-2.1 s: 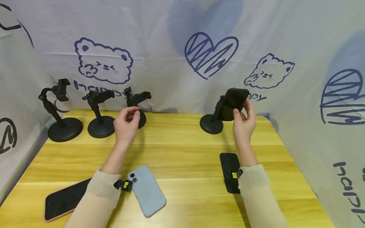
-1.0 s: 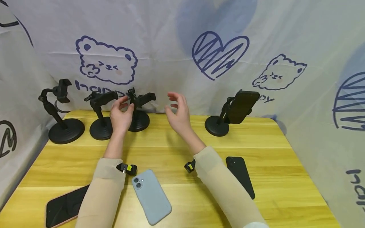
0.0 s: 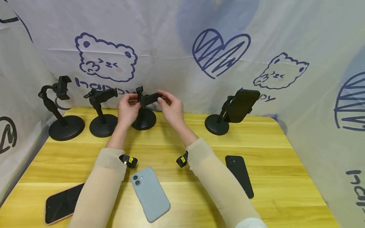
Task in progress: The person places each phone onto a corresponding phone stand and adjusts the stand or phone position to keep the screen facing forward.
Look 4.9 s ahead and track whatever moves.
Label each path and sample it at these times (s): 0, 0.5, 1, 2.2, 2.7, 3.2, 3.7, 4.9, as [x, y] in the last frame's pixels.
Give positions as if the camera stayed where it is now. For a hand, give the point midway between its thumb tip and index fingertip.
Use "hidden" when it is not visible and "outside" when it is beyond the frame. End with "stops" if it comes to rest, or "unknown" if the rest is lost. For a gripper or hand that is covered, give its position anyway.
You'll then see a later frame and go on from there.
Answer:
black phone stand with round base: [145, 109] [168, 112] [184, 116] stops
left hand: [140, 100] [164, 102] [181, 106] [182, 109] [181, 110] [182, 109] [181, 103] [179, 108]
right hand: [158, 96] [180, 103] [196, 109] [195, 110] [194, 109] [195, 108] [196, 108] [200, 109]

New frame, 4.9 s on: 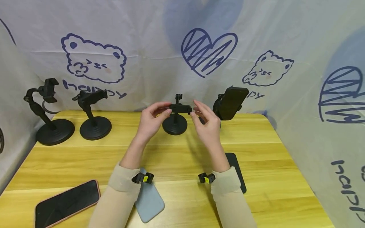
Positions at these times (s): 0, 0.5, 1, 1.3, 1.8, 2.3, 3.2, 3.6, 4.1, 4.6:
black smartphone: [236, 171] [236, 171] [236, 171] [232, 174] [232, 174] [231, 172] [209, 140] [198, 129] [188, 133] [184, 136]
left hand: [170, 108] [171, 108] [171, 108] [170, 108] [170, 108] [170, 108] [170, 108] [167, 103] [179, 114] [180, 117]
right hand: [191, 107] [214, 120] [223, 148] [219, 157] [219, 158] [218, 154] [200, 125] [193, 116] [188, 119] [187, 121]

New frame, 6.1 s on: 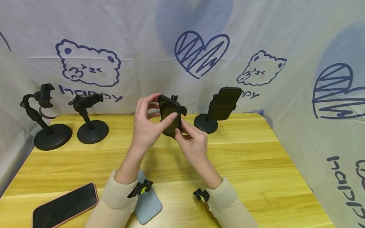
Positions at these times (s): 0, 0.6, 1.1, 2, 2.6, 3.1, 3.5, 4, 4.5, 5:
black phone stand with round base: [180, 112] [180, 112] [180, 112] [180, 112] [180, 112] [180, 112] [170, 115] stops
black smartphone: [171, 116] [179, 113] [183, 112] [187, 113] [195, 104] [195, 93] [190, 91] [190, 91] [186, 92] [186, 92]
left hand: [167, 105] [168, 113] [172, 118] [175, 114] [164, 105] [166, 107] [166, 109] stops
right hand: [176, 123] [183, 119] [187, 118] [190, 117] [198, 108] [197, 97] [192, 95] [192, 95] [189, 96] [186, 97]

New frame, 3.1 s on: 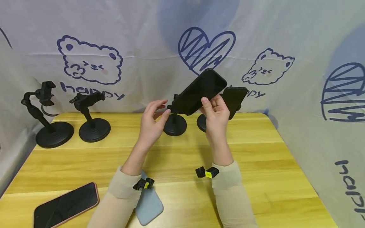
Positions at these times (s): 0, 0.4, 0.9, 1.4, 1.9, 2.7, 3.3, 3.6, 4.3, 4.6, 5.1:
black smartphone: [198, 92] [194, 90] [193, 90] [190, 91] [189, 91] [189, 91] [188, 91] [187, 91] [185, 92] [184, 93] [181, 95]
left hand: [168, 106] [169, 108] [169, 109] [169, 110] [170, 110] [168, 110] [166, 110] stops
right hand: [201, 97] [196, 94] [196, 94] [192, 95] [189, 97] [189, 95] [189, 95] [188, 96] [186, 97] [186, 96] [183, 97]

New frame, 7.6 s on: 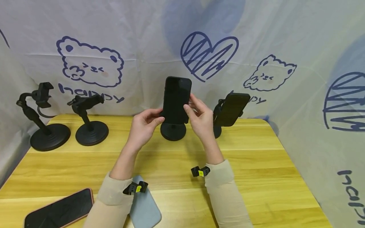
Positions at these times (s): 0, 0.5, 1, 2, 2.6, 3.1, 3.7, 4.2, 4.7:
black phone stand with round base: [173, 127] [173, 128] [173, 130] [172, 131] [173, 132] [173, 133] stops
black smartphone: [177, 100] [178, 101] [176, 104] [178, 105] [177, 106] [177, 106] [177, 108] [176, 109] [177, 111]

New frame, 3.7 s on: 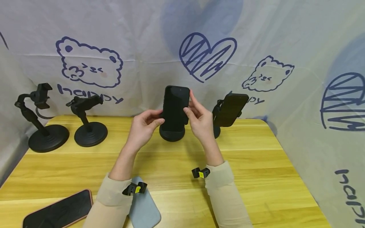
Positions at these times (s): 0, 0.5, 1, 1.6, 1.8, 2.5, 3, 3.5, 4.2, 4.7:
left hand: [163, 116] [163, 116] [163, 116] [163, 116] [164, 115] [163, 115] [163, 114] [151, 110] [62, 114] [74, 110]
right hand: [186, 100] [186, 102] [185, 105] [185, 99] [185, 100] [185, 102] [186, 102] [188, 107] [154, 112] [111, 103]

